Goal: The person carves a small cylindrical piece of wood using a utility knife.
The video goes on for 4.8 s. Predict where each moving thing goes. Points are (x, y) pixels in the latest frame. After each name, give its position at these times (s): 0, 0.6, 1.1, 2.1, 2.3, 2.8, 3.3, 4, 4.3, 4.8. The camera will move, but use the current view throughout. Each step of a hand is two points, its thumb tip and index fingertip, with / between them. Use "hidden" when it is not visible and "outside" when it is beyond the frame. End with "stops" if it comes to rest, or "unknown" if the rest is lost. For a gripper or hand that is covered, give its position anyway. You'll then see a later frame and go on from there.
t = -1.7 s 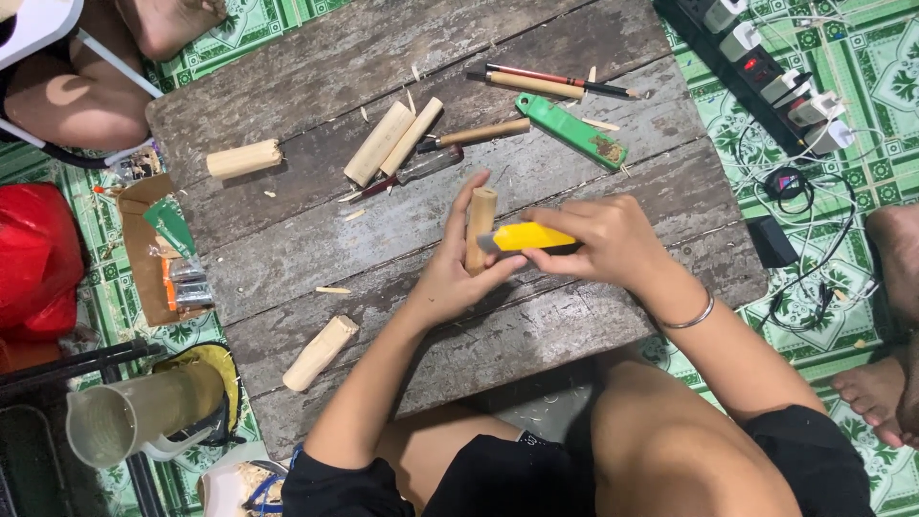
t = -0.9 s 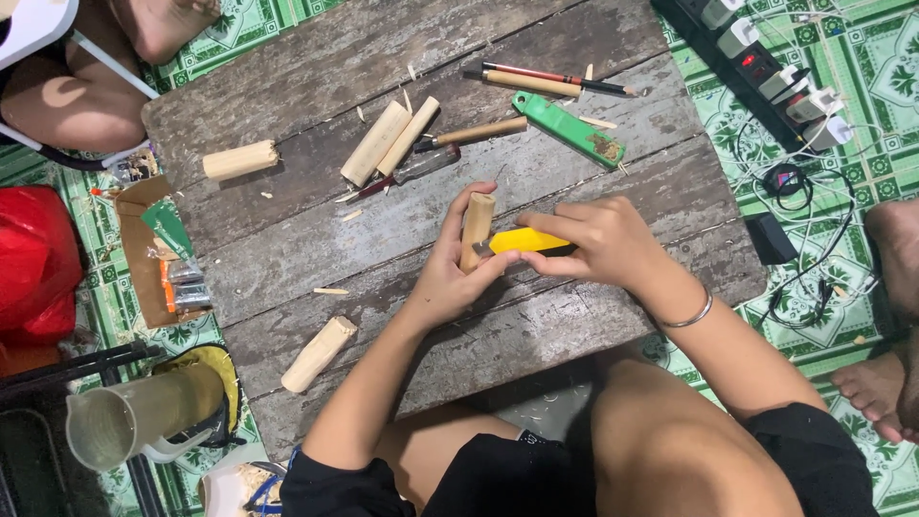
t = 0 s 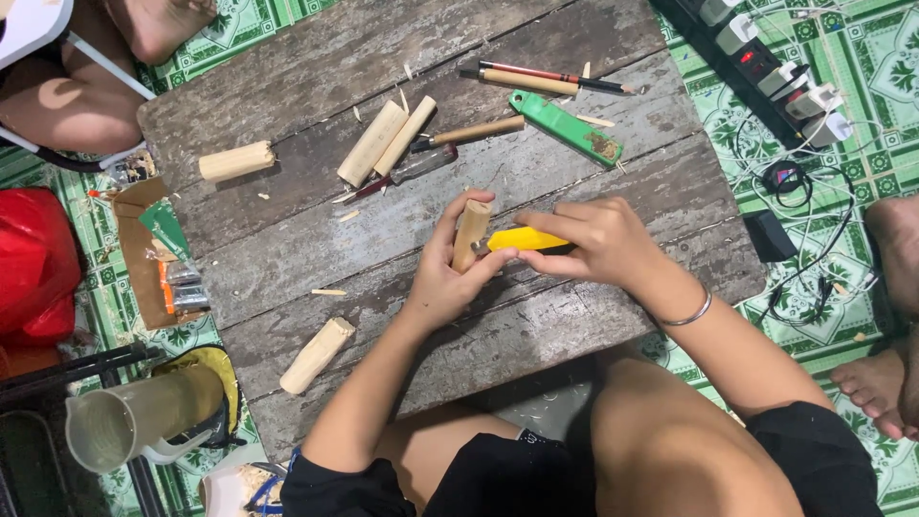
small wooden cylinder: (468, 236) (470, 228) (488, 209) (511, 205) (498, 202) (490, 215) (478, 218) stops
yellow utility knife: (533, 240) (527, 235) (556, 215) (572, 216) (561, 212) (542, 233) stops
left hand: (508, 252)/(486, 189) (507, 241)/(476, 183) (522, 221)/(495, 164) (540, 218)/(522, 164) (528, 214)/(508, 159) (523, 229)/(502, 166) (516, 245)/(487, 170) (513, 231)/(495, 172) (513, 234)/(494, 173) (517, 234)/(495, 182)
right hand: (526, 251)/(522, 221) (533, 249)/(527, 204) (762, 271)/(777, 257) (721, 255)/(730, 233) (790, 241)/(796, 223) (550, 264)/(551, 197) (537, 243)/(526, 210) stops

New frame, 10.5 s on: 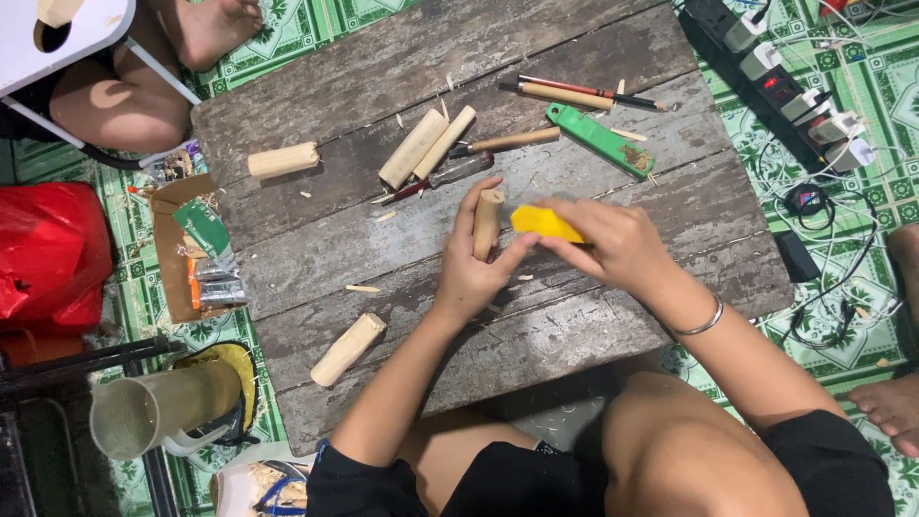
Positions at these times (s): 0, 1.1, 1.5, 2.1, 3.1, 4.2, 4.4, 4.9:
right hand: (542, 239)/(540, 202) (542, 253)/(536, 226) (546, 243)/(538, 212) (547, 239)/(542, 211) (544, 240)/(540, 213) (544, 252)/(542, 223) (543, 249)/(537, 219) (543, 240)/(537, 207)

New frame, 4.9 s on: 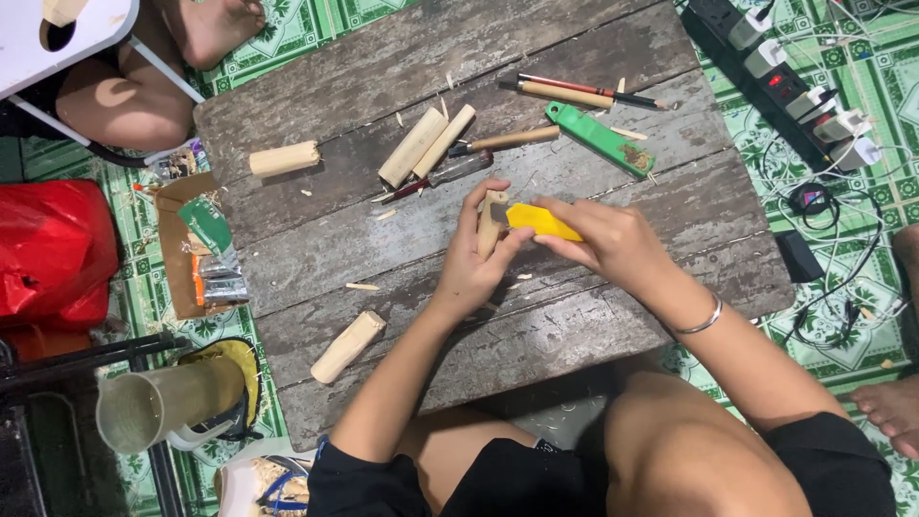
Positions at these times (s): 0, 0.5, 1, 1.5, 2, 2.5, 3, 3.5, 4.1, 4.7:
yellow utility knife: (547, 224) (549, 225) (549, 226) (552, 229) (543, 250) (544, 232) (550, 235) (552, 234) (552, 233) (549, 227)
left hand: (523, 232)/(500, 179) (528, 232)/(510, 182) (532, 230)/(516, 185) (533, 240)/(513, 193) (533, 235)/(503, 180) (542, 249)/(512, 173) (533, 243)/(494, 163) (530, 247)/(507, 176) (525, 244)/(506, 188) (522, 235)/(505, 190)
right hand: (544, 237)/(538, 204) (544, 238)/(540, 207) (543, 236)/(539, 206) (548, 240)/(544, 208) (542, 261)/(540, 234) (543, 243)/(538, 213) (543, 251)/(542, 217) (549, 247)/(545, 220) (550, 245)/(544, 218) (544, 243)/(540, 210)

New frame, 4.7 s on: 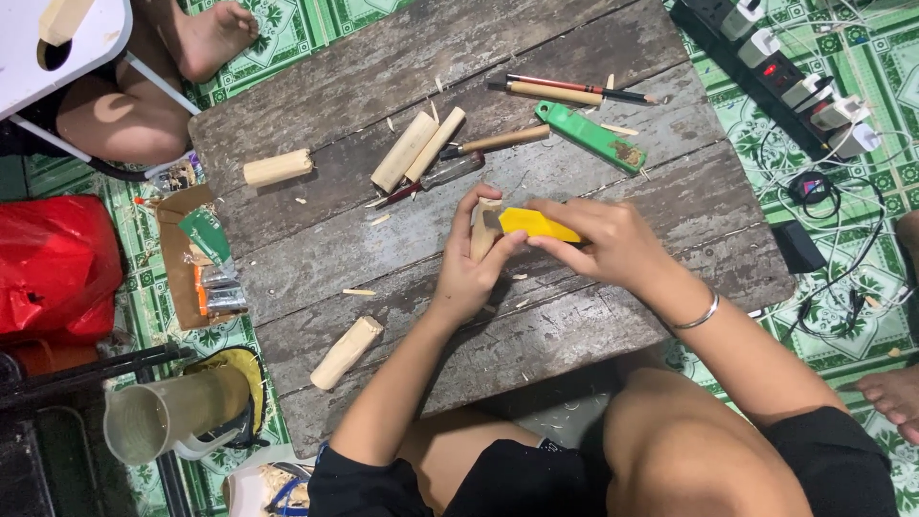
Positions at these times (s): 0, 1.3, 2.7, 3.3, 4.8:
left hand: (515, 234)/(496, 189) (522, 243)/(501, 185) (526, 236)/(506, 189) (471, 214)/(492, 172) (528, 235)/(480, 170)

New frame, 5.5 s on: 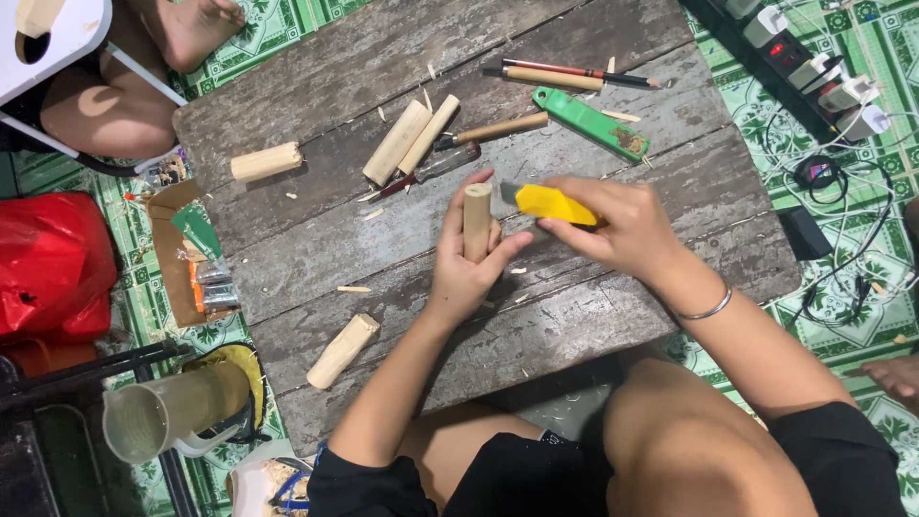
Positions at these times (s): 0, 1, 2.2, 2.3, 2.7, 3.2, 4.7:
yellow utility knife: (557, 207) (544, 226) (542, 223) (542, 224) (564, 196) (543, 226) (561, 192)
left hand: (526, 232)/(485, 167) (526, 241)/(498, 180) (523, 233)/(493, 172) (522, 233)/(492, 173) (470, 220)/(478, 184) (537, 241)/(491, 154) (476, 210)/(492, 172)
right hand: (547, 221)/(546, 187) (536, 238)/(537, 207) (539, 234)/(537, 205) (539, 233)/(536, 204) (555, 214)/(559, 177) (539, 239)/(536, 210) (557, 210)/(559, 174)

